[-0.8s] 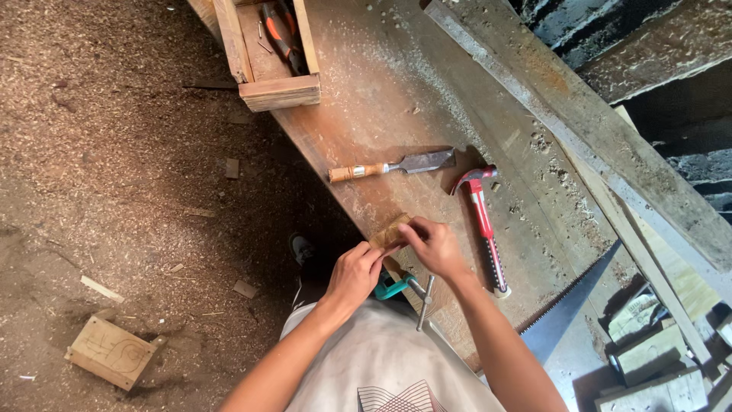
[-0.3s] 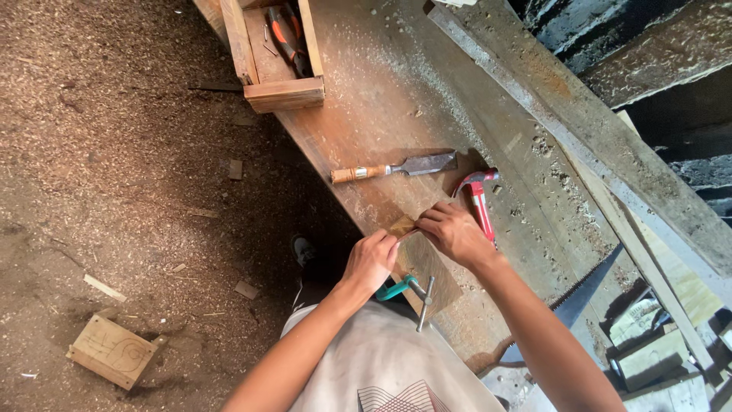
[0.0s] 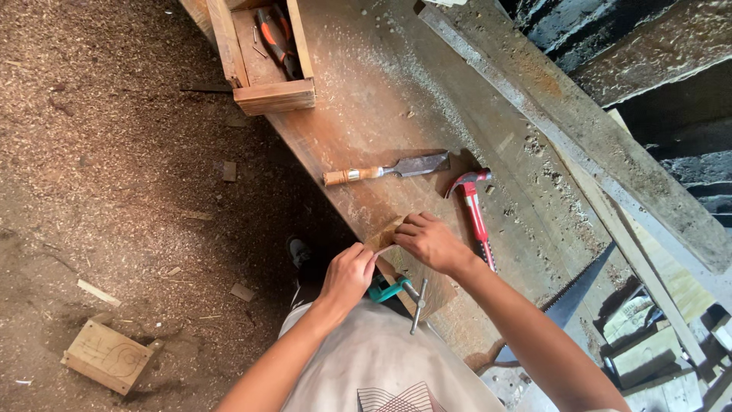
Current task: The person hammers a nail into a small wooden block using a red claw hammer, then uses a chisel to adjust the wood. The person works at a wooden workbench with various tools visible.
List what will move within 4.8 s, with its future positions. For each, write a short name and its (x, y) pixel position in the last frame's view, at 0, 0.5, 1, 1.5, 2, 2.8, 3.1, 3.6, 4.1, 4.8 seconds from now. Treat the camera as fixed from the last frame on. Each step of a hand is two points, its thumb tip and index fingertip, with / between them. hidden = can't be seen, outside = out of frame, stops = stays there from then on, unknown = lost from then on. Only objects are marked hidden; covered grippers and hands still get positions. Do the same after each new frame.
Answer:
folded reddish sandpaper: (385, 248) (378, 257) (378, 258) (381, 258) (389, 242) (365, 267) (329, 245) (341, 237) (347, 241) (358, 229)
left hand: (375, 257)/(371, 259) (366, 267)/(367, 262) (365, 268)/(368, 263) (365, 268)/(368, 266) (375, 259)/(379, 251) (354, 275)/(356, 271) (328, 256)/(322, 258) (340, 250)/(335, 252) (346, 250)/(343, 251) (356, 240)/(349, 240)
right hand: (406, 248)/(398, 239) (397, 255)/(387, 245) (397, 255)/(387, 244) (398, 256)/(388, 248) (410, 245)/(403, 236) (386, 267)/(384, 259) (415, 244)/(424, 222) (440, 208)/(466, 187) (402, 243)/(421, 202) (394, 248)/(414, 200)

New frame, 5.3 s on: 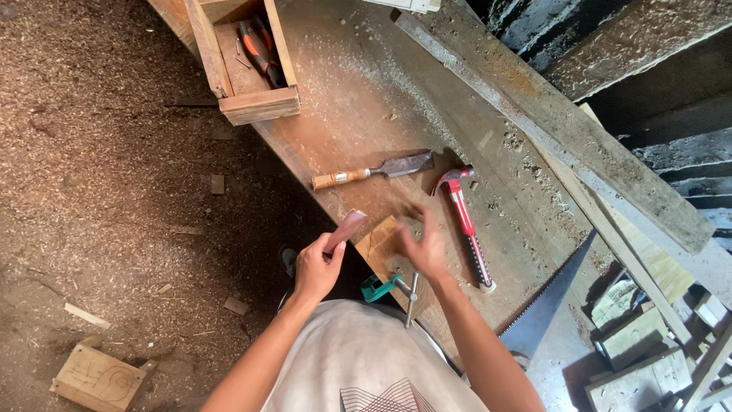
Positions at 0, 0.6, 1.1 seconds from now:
folded reddish sandpaper: (343, 232) (345, 232) (410, 137)
left hand: (343, 242)/(336, 240) (342, 241)/(338, 237) (387, 248)/(387, 211)
right hand: (404, 224)/(418, 205) (401, 210)/(410, 197) (426, 252)/(430, 234)

